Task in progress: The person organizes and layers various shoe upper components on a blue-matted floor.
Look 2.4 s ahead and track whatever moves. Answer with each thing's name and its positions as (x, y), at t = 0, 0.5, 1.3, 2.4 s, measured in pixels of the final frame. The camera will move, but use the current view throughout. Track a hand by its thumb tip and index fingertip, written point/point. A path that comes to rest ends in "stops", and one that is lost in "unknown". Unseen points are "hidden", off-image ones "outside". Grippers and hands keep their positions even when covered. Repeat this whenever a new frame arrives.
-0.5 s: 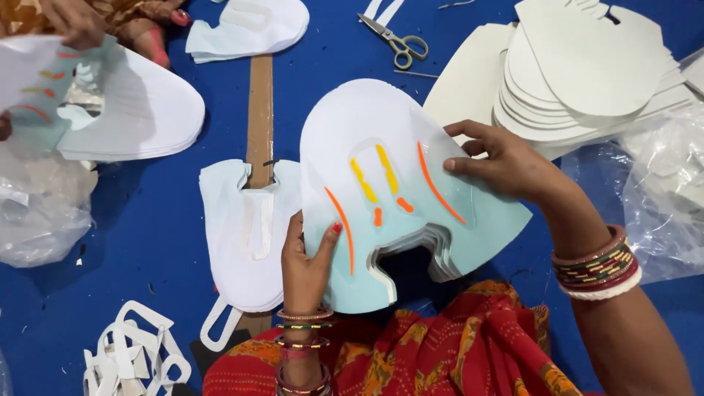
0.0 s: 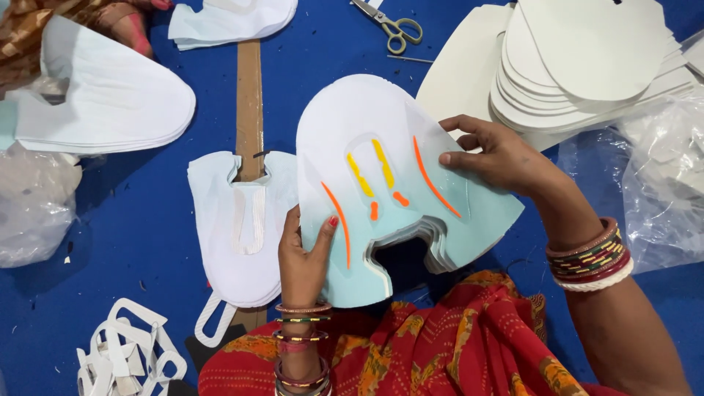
right hand: (439, 161)/(437, 131) (444, 170)/(448, 128) (477, 206)/(470, 195) (429, 229)/(449, 172)

